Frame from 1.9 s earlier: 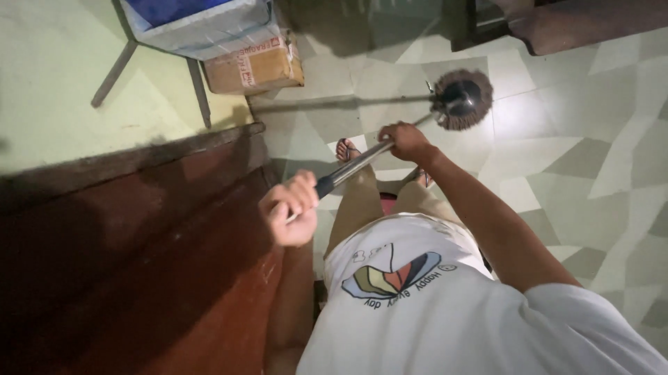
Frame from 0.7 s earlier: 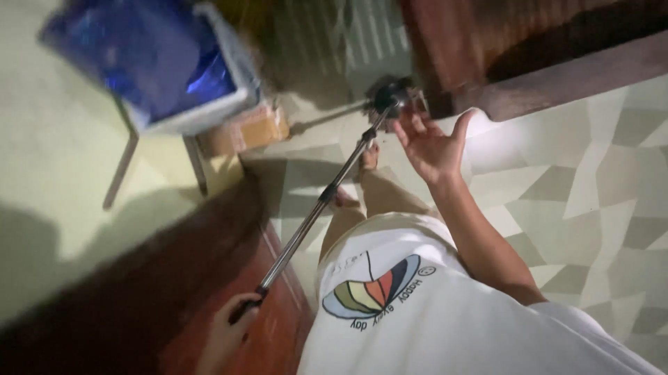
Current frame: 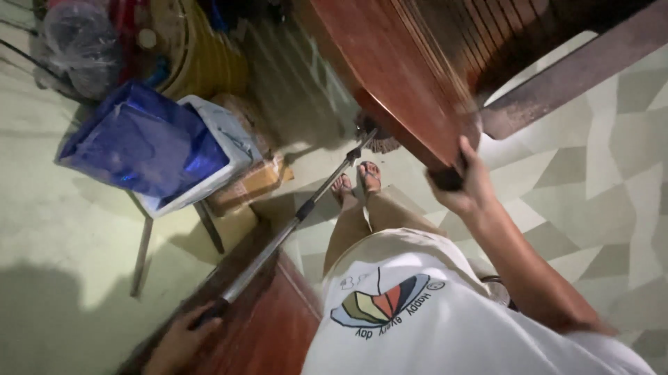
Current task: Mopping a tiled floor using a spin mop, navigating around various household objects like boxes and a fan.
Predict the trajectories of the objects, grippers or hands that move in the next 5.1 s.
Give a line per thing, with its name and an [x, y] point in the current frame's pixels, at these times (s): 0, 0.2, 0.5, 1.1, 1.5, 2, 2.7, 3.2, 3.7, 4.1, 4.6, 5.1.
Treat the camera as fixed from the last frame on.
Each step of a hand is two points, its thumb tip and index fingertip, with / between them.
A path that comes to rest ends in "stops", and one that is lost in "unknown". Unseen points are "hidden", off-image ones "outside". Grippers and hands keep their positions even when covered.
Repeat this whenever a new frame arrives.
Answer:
spin mop with steel handle: [305, 209] [298, 195] [292, 189] [294, 197] [281, 180] [266, 130] [317, 12] [264, 55] outside outside outside outside
slatted wooden chair: [485, 57] [499, 63] [531, 76] [503, 77] stops
left hand: [219, 315]/[219, 300] [201, 298]/[205, 283] [189, 284]/[191, 274] [224, 308]/[220, 304] [187, 275]/[203, 255] [185, 236]/[191, 225] [261, 98]/[262, 89] [175, 133]/[181, 125] [206, 29]/[214, 28] outside [154, 9]/[166, 20] outside
right hand: [461, 134]/[451, 140] [505, 158]/[498, 161] [571, 188]/[561, 190] [472, 197]/[457, 194] [296, 193]/[283, 188] [271, 147]/[254, 148] [310, 55]/[309, 52] [268, 106]/[261, 101] [297, 44]/[296, 35] outside [260, 26]/[252, 27] outside

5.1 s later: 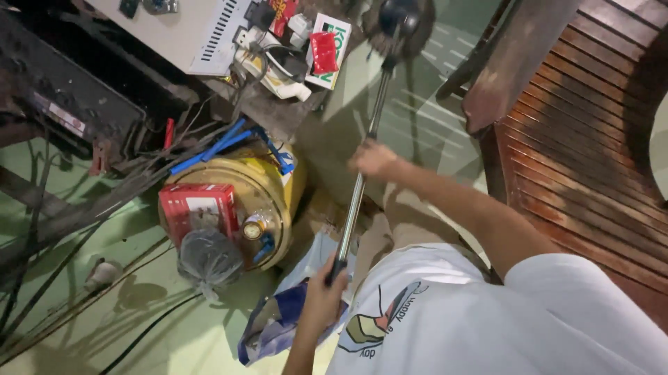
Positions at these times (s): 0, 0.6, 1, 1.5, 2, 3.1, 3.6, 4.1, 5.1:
spin mop with steel handle: [372, 136] [419, 34] [381, 153] [412, 105] [445, 64] [352, 262] [345, 276] [361, 313] [378, 284]
left hand: [345, 271]/[337, 250] [388, 147]/[380, 130] [339, 274]/[332, 255] [373, 219]/[365, 198] [407, 178]/[400, 161] outside outside outside outside
right hand: [362, 170]/[353, 169] [405, 85]/[398, 71] [366, 196]/[368, 195] [393, 156]/[394, 151] [432, 99]/[429, 82] [343, 278]/[353, 266] [348, 284]/[355, 275] [366, 329]/[362, 325] [392, 287]/[396, 283]

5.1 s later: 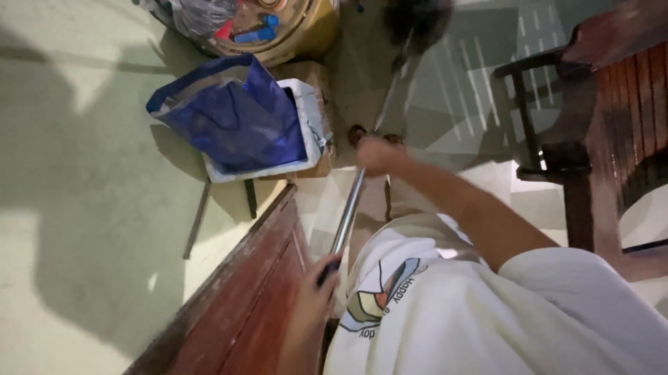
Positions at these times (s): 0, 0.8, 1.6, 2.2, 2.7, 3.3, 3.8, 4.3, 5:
spin mop with steel handle: [372, 138] [366, 136] [349, 201] [370, 135] [363, 212] [359, 261] [369, 207] [366, 213] [381, 236]
left hand: [339, 274]/[342, 257] [356, 276]/[345, 250] [350, 356]/[341, 332] [378, 273]/[358, 247] [365, 343]/[351, 321] outside/[347, 368] [370, 332]/[359, 309] [362, 339]/[352, 317] [364, 366]/[355, 344]
right hand: [366, 168]/[371, 168] [364, 173]/[368, 169] [352, 235]/[355, 233] [373, 169]/[374, 165] [365, 233]/[364, 233] [362, 294]/[364, 289] [372, 229]/[376, 228] [369, 232]/[369, 231] [377, 262]/[379, 259]

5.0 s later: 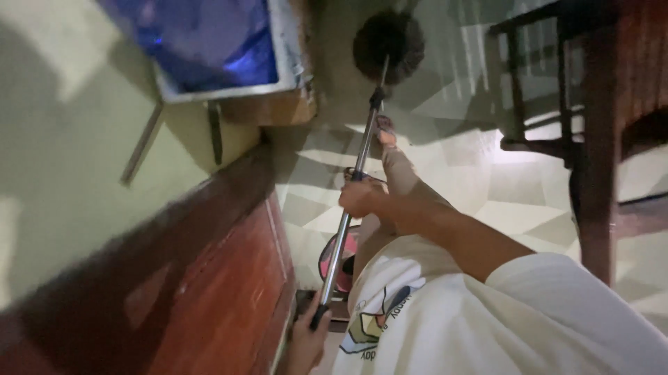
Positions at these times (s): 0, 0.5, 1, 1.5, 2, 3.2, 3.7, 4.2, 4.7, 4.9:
spin mop with steel handle: [357, 176] [423, 59] [373, 151] [384, 143] [438, 60] [355, 180] [370, 90] [379, 167] [406, 224] [414, 200]
left hand: [328, 312]/[319, 290] [379, 172]/[372, 149] [323, 274]/[322, 250] [336, 265]/[331, 238] [392, 173]/[386, 154] [340, 316]/[332, 295] [340, 220]/[332, 200] [318, 284]/[318, 254] [335, 315]/[343, 282] [334, 281]/[337, 253]
right hand: [351, 209]/[353, 206] [412, 92]/[415, 86] [357, 162]/[368, 147] [377, 182]/[375, 177] [425, 94]/[426, 77] [355, 211]/[353, 211] [360, 127]/[363, 122] [358, 184]/[358, 178] [384, 216]/[392, 215] [382, 196]/[393, 199]

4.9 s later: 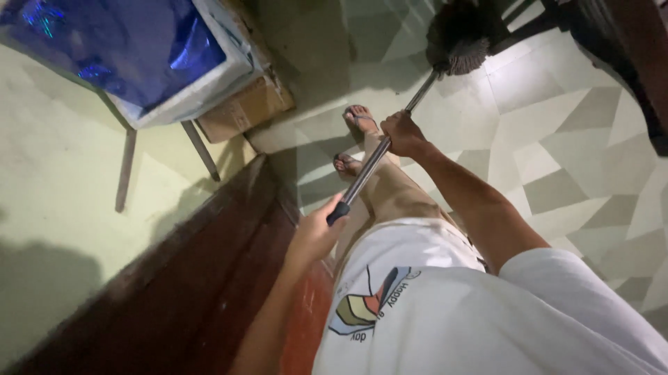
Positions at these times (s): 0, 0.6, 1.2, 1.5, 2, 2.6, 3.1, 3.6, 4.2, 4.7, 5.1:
spin mop with steel handle: [402, 118] [388, 88] [418, 152] [392, 142] [315, 73] [341, 67] [398, 165] [309, 143] [335, 169] [376, 202] [311, 136]
left hand: [348, 219]/[343, 195] [339, 212]/[334, 192] [360, 240]/[349, 218] [327, 238]/[327, 218] [265, 213]/[273, 193] [168, 171]/[196, 165] [288, 225]/[309, 253] [185, 332]/[204, 331] [188, 355]/[226, 357] [252, 340]/[269, 361] [191, 320]/[230, 323]
right hand: [376, 140]/[388, 138] [358, 119]/[365, 121] [388, 172]/[397, 172] [371, 157]/[371, 157] [312, 113]/[294, 105] [306, 93]/[326, 90] [375, 159]/[382, 160] [296, 138]/[299, 138] [315, 164]/[319, 162] [355, 192]/[351, 192] [290, 132]/[293, 131]

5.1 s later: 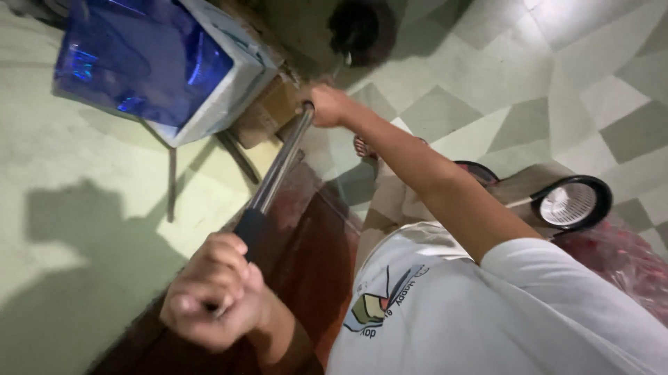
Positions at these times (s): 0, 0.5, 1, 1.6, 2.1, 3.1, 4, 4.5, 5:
spin mop with steel handle: [309, 108] [327, 105] [470, 118] [502, 172] [416, 156] [275, 98] outside outside [311, 107]
left hand: [185, 302]/[233, 303] [160, 284]/[205, 284] [331, 234]/[362, 254] [370, 364]/[385, 368] outside/[354, 366] [180, 288]/[216, 283] [258, 7]/[273, 32] [223, 35]/[254, 60] [379, 238]/[392, 241]
right hand: [301, 114]/[304, 113] [309, 115]/[316, 111] [436, 116]/[431, 113] [441, 148]/[446, 148] [380, 141]/[392, 144] [299, 102]/[303, 105] outside outside [341, 109]/[338, 109]

